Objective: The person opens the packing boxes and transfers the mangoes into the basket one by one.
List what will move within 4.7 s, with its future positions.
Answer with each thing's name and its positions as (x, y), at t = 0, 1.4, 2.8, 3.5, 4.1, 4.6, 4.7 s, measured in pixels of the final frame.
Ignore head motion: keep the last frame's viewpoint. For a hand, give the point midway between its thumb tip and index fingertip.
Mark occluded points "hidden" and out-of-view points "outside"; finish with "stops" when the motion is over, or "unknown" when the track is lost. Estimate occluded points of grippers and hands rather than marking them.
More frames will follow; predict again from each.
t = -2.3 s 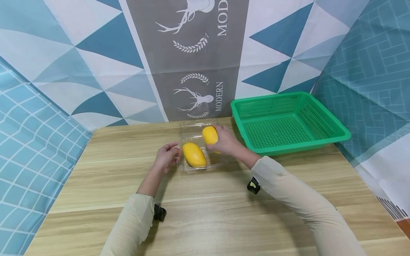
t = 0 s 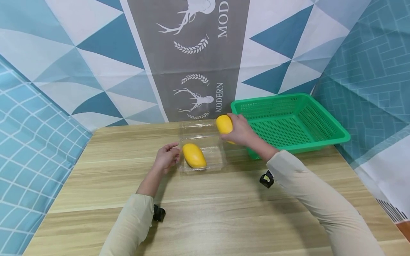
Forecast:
yellow mango: (227, 128) (234, 124) (247, 121) (254, 123) (257, 125) stops
right hand: (221, 125) (228, 120) (244, 117) (251, 118) (254, 120) (257, 122) (257, 122)

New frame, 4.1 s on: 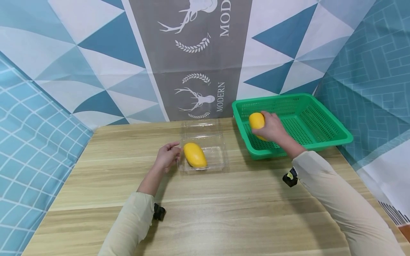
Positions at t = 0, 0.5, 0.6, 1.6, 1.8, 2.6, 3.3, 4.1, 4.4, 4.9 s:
yellow mango: (259, 125) (261, 126) (262, 126) (265, 128) (266, 129) (268, 128) (268, 128) (269, 130) stops
right hand: (255, 121) (258, 122) (258, 122) (262, 124) (263, 124) (265, 125) (266, 124) (267, 126) stops

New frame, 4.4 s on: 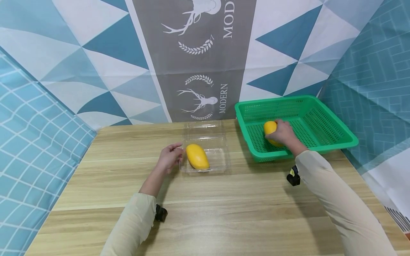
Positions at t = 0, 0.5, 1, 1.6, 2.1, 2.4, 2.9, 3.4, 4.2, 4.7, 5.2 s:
right hand: (269, 129) (269, 130) (269, 131) (268, 133) (270, 132) (269, 132) (270, 129) (273, 123) (271, 121) (264, 119) (259, 118)

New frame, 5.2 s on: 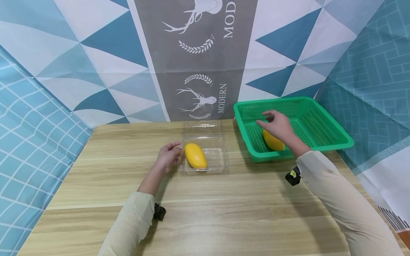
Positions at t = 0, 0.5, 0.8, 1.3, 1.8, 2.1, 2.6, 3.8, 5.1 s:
right hand: (258, 118) (253, 119) (250, 120) (244, 121) (238, 121) (235, 122) (229, 125) (217, 131) (204, 142)

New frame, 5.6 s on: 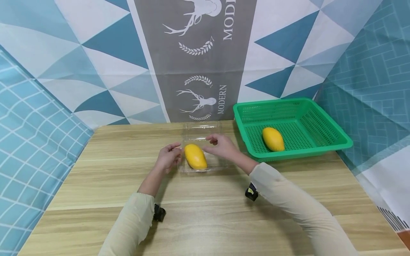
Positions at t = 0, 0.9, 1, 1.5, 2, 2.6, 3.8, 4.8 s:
right hand: (200, 145) (195, 149) (195, 149) (193, 149) (191, 150) (189, 151) stops

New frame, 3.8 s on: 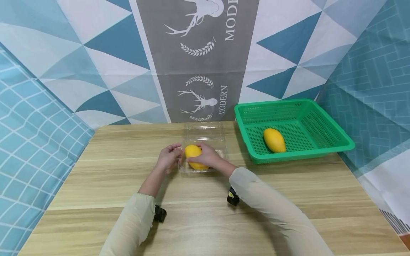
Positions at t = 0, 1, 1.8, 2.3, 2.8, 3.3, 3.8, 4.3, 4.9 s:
yellow mango: (196, 157) (196, 157) (198, 155) (201, 154) (204, 153) (206, 151) (208, 148) (210, 146) (214, 144)
right hand: (187, 153) (188, 153) (190, 151) (193, 150) (195, 149) (198, 146) (200, 144) (202, 142) (206, 140)

